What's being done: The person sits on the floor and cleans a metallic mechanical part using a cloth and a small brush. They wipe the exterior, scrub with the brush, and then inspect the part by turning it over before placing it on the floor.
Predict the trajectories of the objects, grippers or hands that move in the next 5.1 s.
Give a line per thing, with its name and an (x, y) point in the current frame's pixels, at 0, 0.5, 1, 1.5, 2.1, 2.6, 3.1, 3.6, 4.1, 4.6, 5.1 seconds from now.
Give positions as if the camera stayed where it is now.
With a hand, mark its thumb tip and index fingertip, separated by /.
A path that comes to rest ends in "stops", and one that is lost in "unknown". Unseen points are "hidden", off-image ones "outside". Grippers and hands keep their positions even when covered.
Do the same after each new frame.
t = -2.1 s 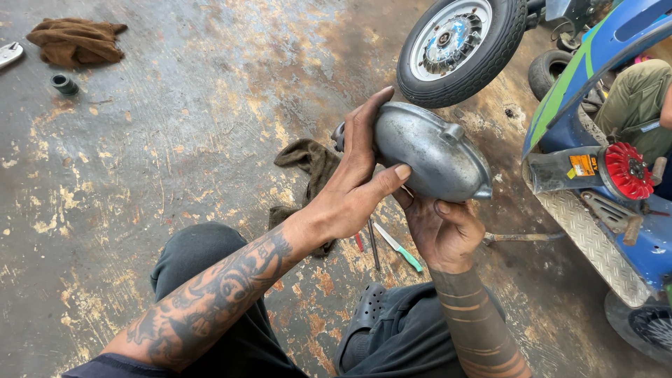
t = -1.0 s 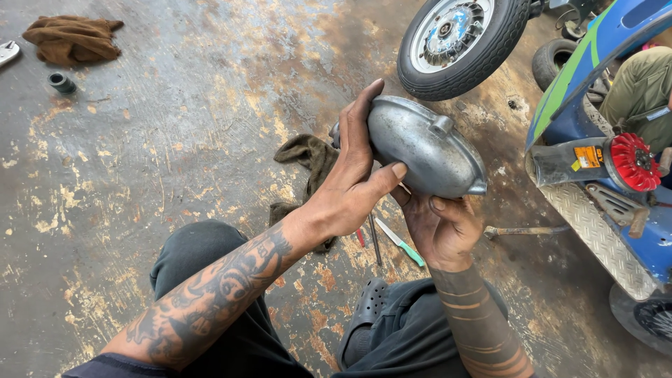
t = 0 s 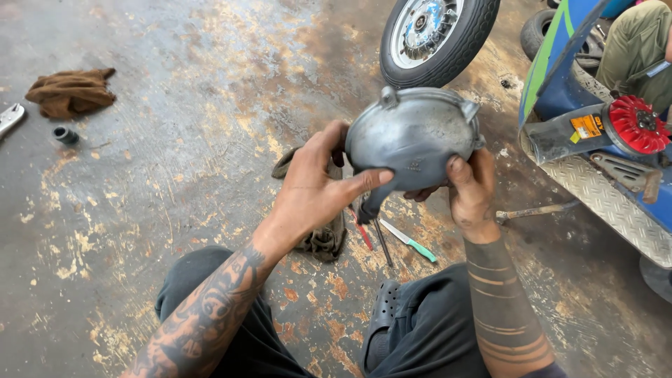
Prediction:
round silver metal clutch cover with lever: (413, 140) (414, 148) (403, 151) stops
left hand: (390, 179)/(362, 143) (387, 173)/(372, 126) (384, 172)/(362, 123) (377, 168)/(362, 123) (375, 171)/(362, 126) (379, 172)/(365, 126) (380, 175)/(365, 125) (387, 177)/(364, 131) (374, 173)/(368, 127) (375, 175)/(368, 113) (374, 179)/(363, 101)
right hand: (453, 163)/(435, 139) (449, 180)/(431, 153) (423, 185)/(430, 147) (429, 184)/(428, 143) (425, 184)/(434, 141) (426, 184)/(435, 137) (424, 186)/(435, 142) (422, 190)/(433, 147) (435, 180)/(436, 141) (431, 190)/(433, 153) (429, 198)/(434, 161)

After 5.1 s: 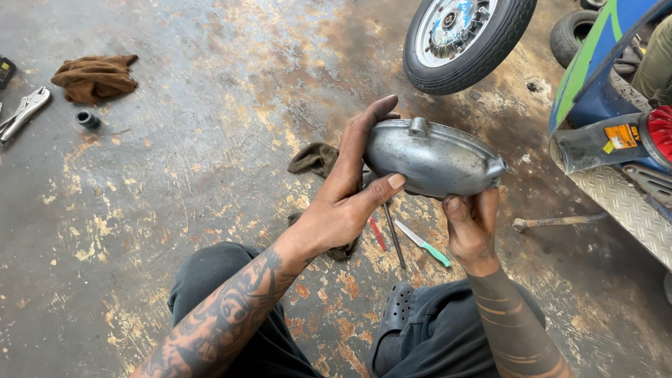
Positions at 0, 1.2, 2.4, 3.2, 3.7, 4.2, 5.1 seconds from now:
round silver metal clutch cover with lever: (433, 158) (435, 160) (437, 162) (436, 163) (430, 162) (417, 161) (401, 150)
left hand: (400, 181)/(393, 100) (399, 188)/(395, 103) (421, 193)/(389, 142) (407, 193)/(390, 131) (425, 199)/(380, 128) (380, 133)/(370, 145) (381, 140)/(359, 125)
right hand: (454, 202)/(461, 163) (451, 207)/(463, 173) (466, 194)/(473, 158) (462, 192)/(467, 160) (456, 189)/(460, 152) (460, 189)/(449, 152) (438, 188)/(435, 150)

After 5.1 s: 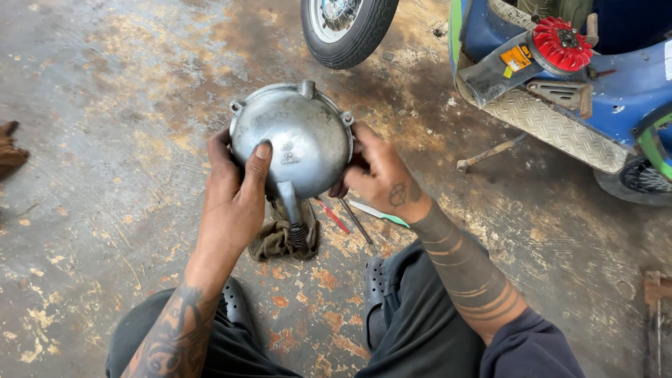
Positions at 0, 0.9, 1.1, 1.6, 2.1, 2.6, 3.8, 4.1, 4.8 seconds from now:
round silver metal clutch cover with lever: (291, 141) (283, 152) (285, 152) (295, 144) (296, 143) (289, 157) (262, 195) (257, 197) (255, 177)
left hand: (259, 141)/(240, 129) (254, 147)/(237, 139) (258, 144)/(239, 135) (293, 154)/(239, 123) (295, 160)/(231, 114) (261, 154)/(229, 119) (227, 186)/(251, 105) (219, 186)/(249, 108) (211, 178)/(252, 130)
right hand: (343, 165)/(329, 129) (336, 168)/(323, 133) (334, 180)/(318, 132) (358, 136)/(337, 137) (351, 155)/(340, 143) (335, 191)/(323, 170) (285, 253)/(269, 236) (285, 256)/(270, 239) (276, 253)/(276, 223)

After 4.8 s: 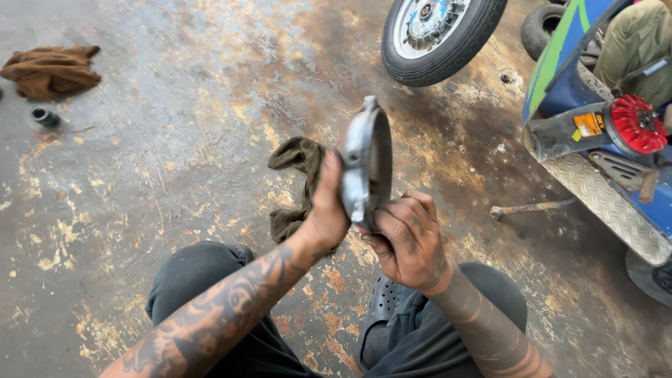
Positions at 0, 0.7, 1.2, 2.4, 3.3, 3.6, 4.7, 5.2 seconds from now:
round silver metal clutch cover with lever: (366, 164) (362, 148) (360, 146) (342, 123) (541, 220) (655, 350) outside outside
left hand: (337, 151)/(371, 122) (304, 124)/(361, 121) (306, 124)/(358, 114) (278, 114)/(323, 98) (490, 186)/(489, 182) (612, 360)/(640, 316) outside outside
right hand: (362, 238)/(369, 210) (353, 220)/(353, 185) (375, 212)/(378, 143) (409, 204)/(384, 152) (596, 235)/(620, 221) outside outside outside

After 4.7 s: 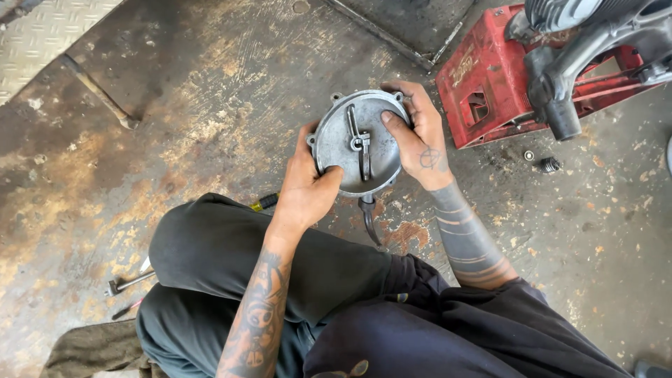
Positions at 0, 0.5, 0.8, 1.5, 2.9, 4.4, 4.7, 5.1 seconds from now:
round silver metal clutch cover with lever: (360, 143) (344, 143) (353, 155) (330, 148) outside outside outside outside
left hand: (332, 172)/(328, 127) (317, 138)/(310, 145) (318, 158)/(312, 130) (335, 205)/(333, 177) outside outside outside outside
right hand: (382, 112)/(384, 83) (374, 130)/(376, 87) (386, 137)/(378, 87) (354, 114)/(359, 77) outside outside outside outside

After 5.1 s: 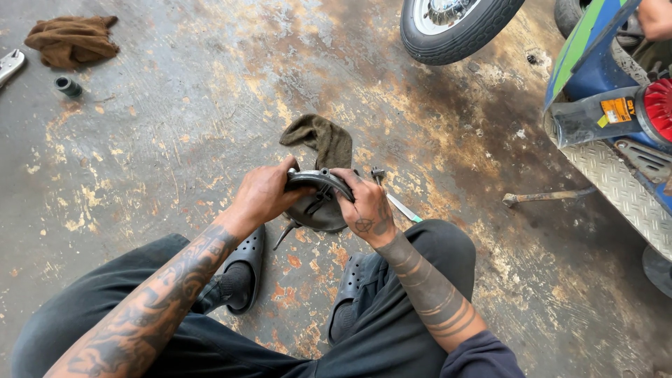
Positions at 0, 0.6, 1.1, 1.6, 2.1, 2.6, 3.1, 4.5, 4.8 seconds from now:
round silver metal clutch cover with lever: (317, 200) (319, 201) (338, 184) (359, 164) (357, 168) (359, 168) (344, 181) (419, 141) (437, 146)
left hand: (304, 192)/(293, 174) (301, 187)/(304, 163) (308, 175)/(309, 156) (317, 170)/(320, 149) (320, 173)/(314, 155) (322, 173)/(316, 156) (322, 173)/(316, 156) (311, 164)/(319, 151) (324, 185)/(329, 168)
right hand: (337, 188)/(329, 173) (332, 194)/(321, 177) (355, 171)/(349, 155) (380, 151)/(384, 136) (380, 153)/(384, 144) (380, 150)/(383, 143) (365, 163)/(364, 152) (441, 143)/(456, 133) (464, 146)/(470, 137)

